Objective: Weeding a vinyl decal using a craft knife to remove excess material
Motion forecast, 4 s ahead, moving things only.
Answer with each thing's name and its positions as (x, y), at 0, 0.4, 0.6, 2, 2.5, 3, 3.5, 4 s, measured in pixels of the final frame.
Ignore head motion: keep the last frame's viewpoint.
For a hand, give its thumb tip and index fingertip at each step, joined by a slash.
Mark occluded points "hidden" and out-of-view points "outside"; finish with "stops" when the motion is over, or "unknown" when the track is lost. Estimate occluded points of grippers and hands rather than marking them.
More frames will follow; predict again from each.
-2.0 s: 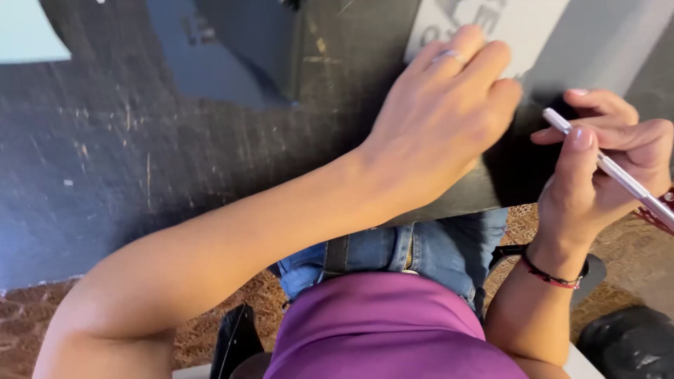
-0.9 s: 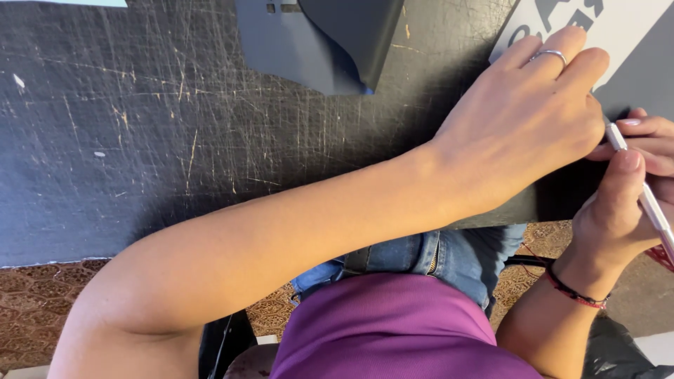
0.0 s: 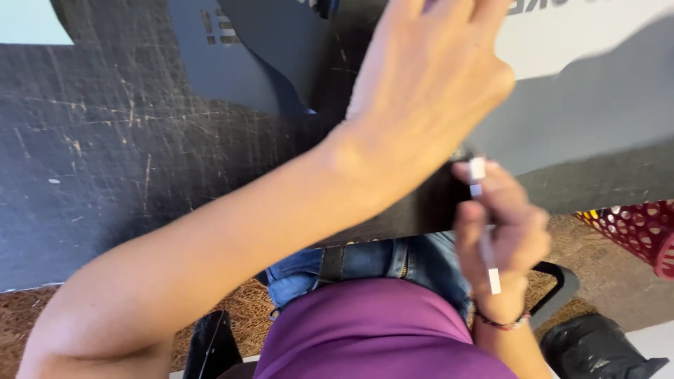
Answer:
silver craft knife: (483, 219) (586, 178) (625, 135) (562, 121) (561, 129) (579, 105) (591, 89) outside
gray vinyl decal sheet with mirrored lettering: (590, 68) (576, 66) (593, 66) (590, 65) (586, 69) (582, 70) (574, 82) (574, 82)
left hand: (453, 75)/(465, 80) (410, 19)/(447, 49) (453, 90)/(471, 70) (475, 117)/(483, 61) (478, 118)/(485, 61) (479, 116)/(487, 61) (477, 73)/(461, 27) (476, 116)/(483, 101)
right hand: (468, 206)/(463, 168) (579, 160)/(592, 148) (594, 91)/(613, 107) (537, 79)/(558, 100) (525, 93)/(550, 109) (526, 83)/(557, 77) (552, 67)/(563, 65) outside

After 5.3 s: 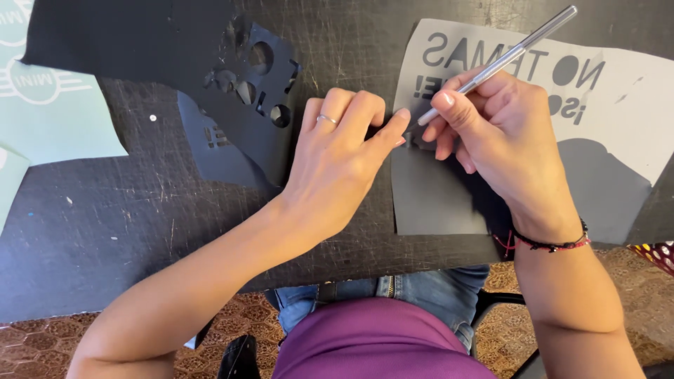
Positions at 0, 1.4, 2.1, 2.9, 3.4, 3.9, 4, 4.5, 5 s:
silver craft knife: (493, 69) (451, 220) (451, 217) (451, 214) (458, 216) (517, 202) (516, 200) (513, 198) (516, 194)
left hand: (394, 128)/(403, 111) (413, 139)/(402, 144) (408, 121)/(403, 137) (391, 145)/(381, 167) (400, 169)/(395, 162) (403, 160)/(389, 167) (403, 168)/(395, 165) (390, 166)/(387, 175) (382, 150)/(388, 133)
right hand: (438, 91)/(441, 103) (431, 187)/(447, 193) (430, 181)/(443, 197) (428, 181)/(439, 192) (430, 185)/(443, 192) (490, 169)/(503, 185) (492, 166)/(507, 185) (496, 159)/(503, 173) (497, 155)/(505, 170)

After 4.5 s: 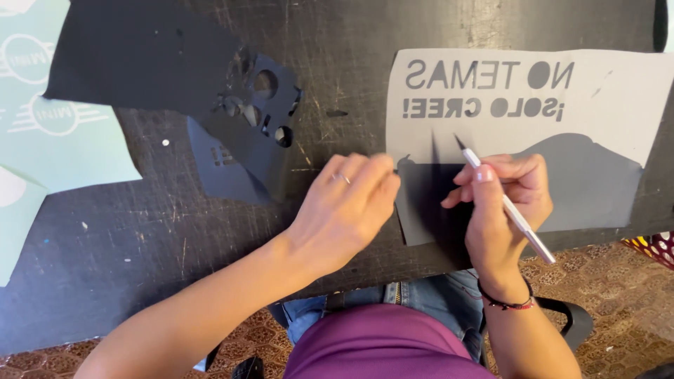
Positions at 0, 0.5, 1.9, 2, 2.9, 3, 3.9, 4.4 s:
silver craft knife: (504, 200) (507, 196) (510, 198) (510, 198) (516, 196) (517, 197) (513, 199) (415, 163)
left hand: (388, 177)/(386, 186) (380, 163)/(384, 147) (382, 152)/(381, 155) (385, 155)/(383, 151) (329, 105)/(334, 115) (320, 100)/(329, 108) (336, 93)/(327, 110) (314, 138)/(324, 97)
right hand: (486, 165)/(493, 178) (486, 161)/(495, 174) (492, 164)/(501, 177) (493, 166)/(499, 178) (498, 164)/(505, 179) (497, 165)/(506, 179) (490, 170)/(495, 175) (394, 147)/(390, 145)

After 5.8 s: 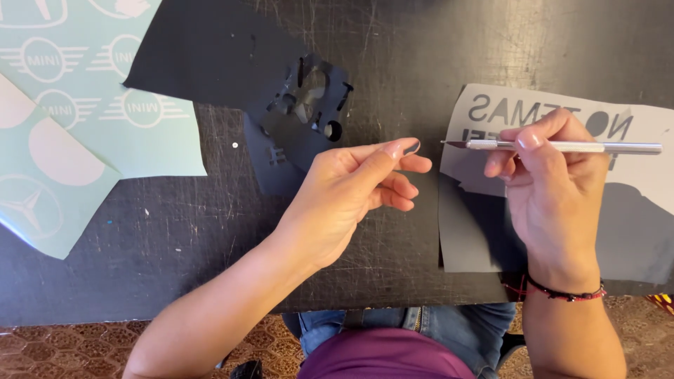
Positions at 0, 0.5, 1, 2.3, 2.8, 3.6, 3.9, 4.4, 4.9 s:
silver craft knife: (553, 146) (559, 144) hidden hidden hidden (524, 261) (514, 259) (494, 251) (491, 256)
small black vinyl strip: (412, 147) (406, 145) (423, 159) hidden hidden hidden hidden hidden (383, 139)
left hand: (401, 151)/(424, 148) (391, 143)/(415, 144) (413, 165)/(425, 166) (374, 182)/(353, 184) (354, 172)/(339, 174) (390, 129)/(394, 117) (393, 135)/(401, 124) (425, 157)/(427, 154) (429, 180)/(445, 182)
right hand: (526, 131)/(524, 149) (532, 129)/(529, 144) outside unknown

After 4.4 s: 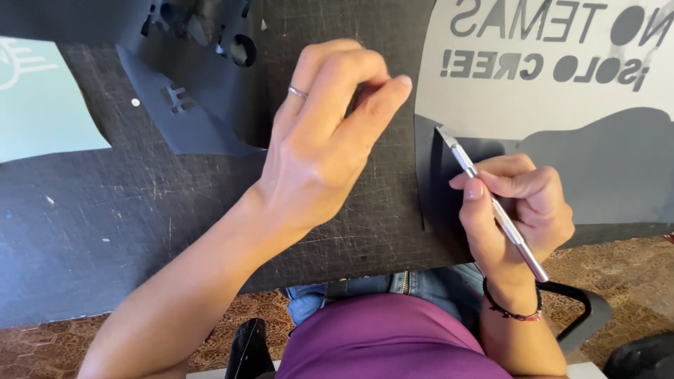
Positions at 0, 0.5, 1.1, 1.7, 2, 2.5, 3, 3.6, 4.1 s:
silver craft knife: (492, 204) (488, 210) (485, 210) (486, 213) (548, 215) hidden hidden (604, 180) (575, 162)
gray vinyl decal sheet with mirrored lettering: (553, 118) (553, 118) (553, 118) (553, 118) (558, 115) (562, 122) (558, 107) (557, 112) (553, 90)
left hand: (393, 84)/(396, 79) (405, 119)/(427, 119) (425, 127)/(440, 128) (414, 174)/(429, 194) (419, 183)/(431, 201) (444, 143)/(448, 130) (416, 128)/(409, 111) (416, 116)/(410, 106) (442, 160)/(415, 101)
right hand: (472, 179)/(493, 194) (467, 184)/(487, 201) (465, 181)/(480, 203) (466, 180)/(481, 206) (523, 181)/(534, 196) unknown

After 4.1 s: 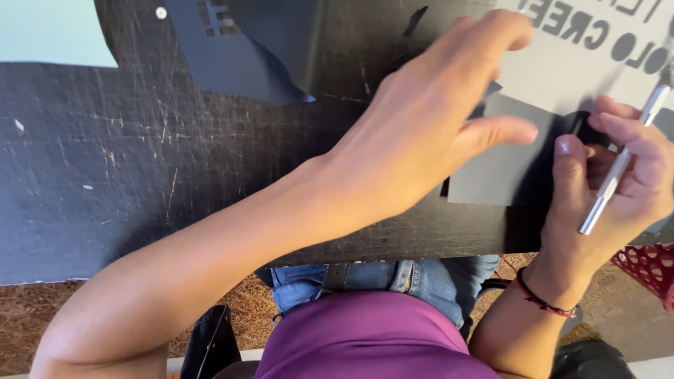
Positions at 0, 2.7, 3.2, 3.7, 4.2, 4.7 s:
silver craft knife: (627, 156) hidden hidden hidden (593, 109) (606, 125)
gray vinyl decal sheet with mirrored lettering: (574, 95) (598, 128) (598, 132) (593, 118) stops
left hand: (512, 134)/(512, 59) (519, 107)/(528, 60) (512, 111)/(524, 68) (502, 111)/(522, 80) (481, 162)/(481, 191) (500, 113)/(563, 127)

